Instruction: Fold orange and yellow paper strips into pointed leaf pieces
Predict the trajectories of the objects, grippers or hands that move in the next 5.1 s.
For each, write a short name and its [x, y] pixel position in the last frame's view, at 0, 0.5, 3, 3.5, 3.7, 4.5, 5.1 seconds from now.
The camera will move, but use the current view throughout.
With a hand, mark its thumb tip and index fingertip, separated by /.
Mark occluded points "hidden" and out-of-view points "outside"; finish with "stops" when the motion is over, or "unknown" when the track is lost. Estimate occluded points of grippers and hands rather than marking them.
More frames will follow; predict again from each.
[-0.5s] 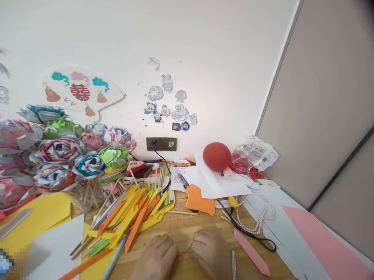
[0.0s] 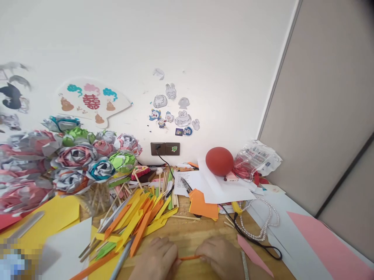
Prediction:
orange paper leaf piece: [188, 257] hidden [147, 235] stops
orange paper rectangle: [204, 207] [204, 208] [191, 250] [191, 250] [191, 250] [192, 250] [199, 250]
right hand: [199, 255]/[195, 260] [213, 228]/[204, 222] [203, 246]/[200, 251] [205, 245]/[200, 250] [204, 246]/[200, 249] [202, 245]/[203, 246] [215, 255]/[216, 243]

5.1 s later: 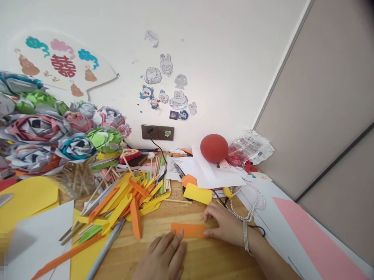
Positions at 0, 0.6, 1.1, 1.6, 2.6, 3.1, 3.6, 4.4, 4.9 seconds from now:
orange paper rectangle: [189, 230] [186, 228] [181, 244] [176, 237] [180, 230] stops
right hand: [204, 234]/[206, 223] [198, 240]/[201, 223] [178, 261]/[184, 241] [190, 239]/[182, 248] [181, 246]/[186, 245] [183, 247]/[186, 243] [182, 247]/[189, 235] [184, 244]/[187, 243] [186, 243]/[187, 243]

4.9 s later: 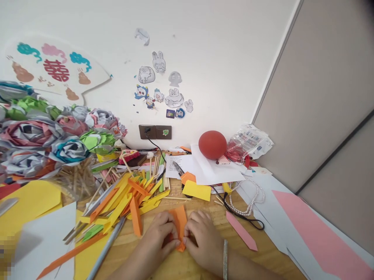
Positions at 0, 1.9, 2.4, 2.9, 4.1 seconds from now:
orange paper rectangle: [180, 224] [189, 233] [184, 230] [184, 235] [182, 225]
right hand: [186, 238]/[187, 238] [194, 249]/[184, 246] [192, 232]/[191, 239] [186, 251]/[189, 254] [185, 242]/[188, 235]

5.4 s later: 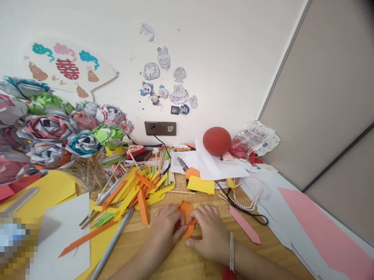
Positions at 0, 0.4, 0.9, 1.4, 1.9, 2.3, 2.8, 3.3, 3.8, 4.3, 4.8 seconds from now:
left hand: [184, 225]/[181, 230] [183, 226]/[182, 228] [183, 226]/[180, 229] [173, 215]/[179, 216] [174, 221]/[177, 226] [174, 219]/[175, 224] [173, 215]/[172, 223] [172, 215]/[173, 219] [173, 216]/[174, 220] [172, 213]/[171, 221] [162, 233]/[175, 223]
right hand: [188, 239]/[191, 225] [195, 225]/[194, 226] [187, 237]/[189, 228] [192, 234]/[193, 228] [192, 222]/[197, 223] [195, 216]/[196, 222] [192, 220]/[195, 222] [195, 214]/[196, 218] [193, 218]/[194, 218] [192, 213]/[195, 216] [192, 213]/[194, 214]

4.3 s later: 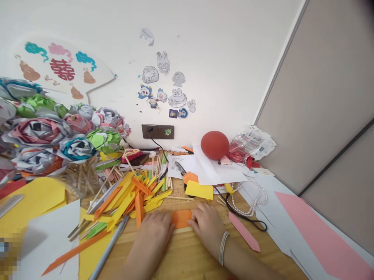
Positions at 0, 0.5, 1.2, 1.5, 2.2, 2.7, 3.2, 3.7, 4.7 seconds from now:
orange paper rectangle: [182, 219] [180, 220] [180, 224] [181, 221] [182, 224] [180, 224] [181, 220] [181, 219] [182, 227]
left hand: [169, 221]/[169, 229] [159, 242]/[172, 230] unknown
right hand: [191, 220]/[193, 223] [190, 220]/[193, 221] [189, 230]/[192, 231] [194, 228]/[190, 225] [192, 232]/[189, 223] [188, 226]/[189, 224] [191, 223]/[192, 223] [193, 225]/[182, 225] [190, 221]/[191, 225]

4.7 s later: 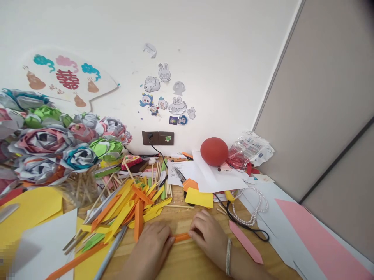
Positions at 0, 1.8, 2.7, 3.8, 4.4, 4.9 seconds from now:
orange paper rectangle: [182, 237] hidden [89, 204] stops
yellow paper rectangle: [199, 198] [199, 198] [201, 199] [182, 238] [183, 236] [183, 235]
right hand: [190, 230]/[191, 235] [198, 224]/[189, 218] [209, 204]/[208, 212] [193, 242]/[189, 243] [193, 238]/[188, 235] [195, 235]/[190, 234]

